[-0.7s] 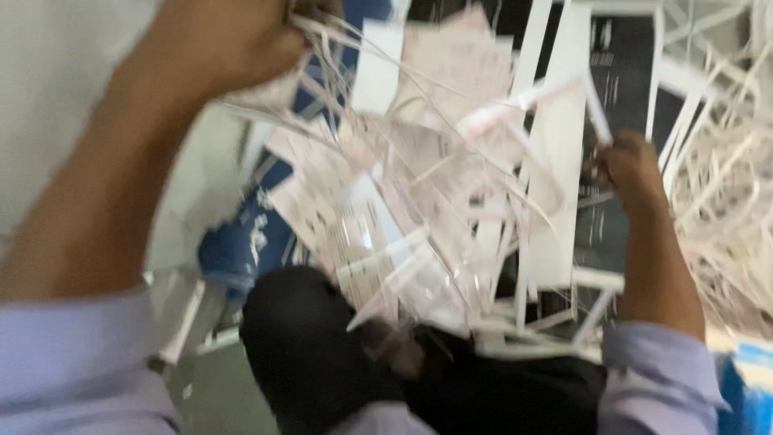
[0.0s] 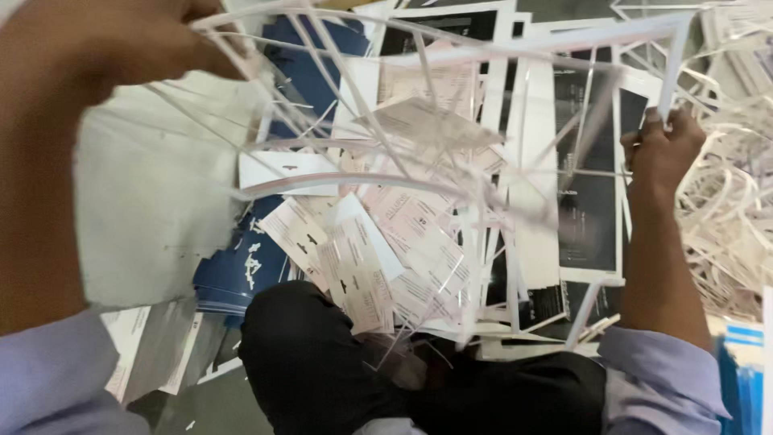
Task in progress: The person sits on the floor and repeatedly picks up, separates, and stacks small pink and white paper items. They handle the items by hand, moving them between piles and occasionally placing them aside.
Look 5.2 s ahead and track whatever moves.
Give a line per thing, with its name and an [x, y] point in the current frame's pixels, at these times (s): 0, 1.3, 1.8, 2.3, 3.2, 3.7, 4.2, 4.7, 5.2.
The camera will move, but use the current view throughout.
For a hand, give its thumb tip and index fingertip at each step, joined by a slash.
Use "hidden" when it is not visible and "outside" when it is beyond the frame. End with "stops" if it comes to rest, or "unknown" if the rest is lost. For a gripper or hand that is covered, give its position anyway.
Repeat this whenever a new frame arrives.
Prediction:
white paper trim frame with strips: [447, 109] [456, 148] [482, 203] [569, 241] outside hidden hidden hidden hidden
pink printed card with white back: hidden hidden hidden hidden hidden [399, 200] [399, 200] [399, 200] [451, 150]
pink printed card with white back: hidden hidden hidden hidden hidden [379, 119] [379, 119] [379, 119] [359, 91]
left hand: [234, 84]/[231, 56] [235, 134]/[245, 124] [303, 138]/[317, 139] [498, 123]/[547, 67] [629, 335]/[675, 336] [354, 190]/[361, 138] [380, 158]/[363, 115] [369, 156]/[359, 113] [325, 116]/[327, 111]
right hand: [642, 112]/[641, 120] [685, 202]/[667, 202] outside [717, 249]/[638, 229] outside unknown

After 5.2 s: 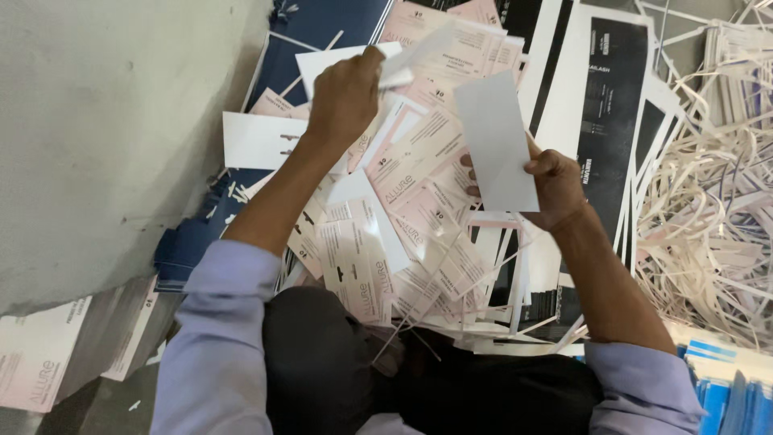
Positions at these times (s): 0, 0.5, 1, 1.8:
pink printed card with white back: [496, 141] [453, 119] [459, 112] [468, 145]
pink printed card with white back: [414, 56] [437, 86] [464, 108] [454, 145]
left hand: [377, 81]/[378, 74] [413, 123]/[409, 116] [451, 160]/[447, 133] unknown
right hand: [526, 174]/[489, 131] [438, 176]/[493, 118] [458, 147]/[443, 145] [472, 145]/[468, 131]

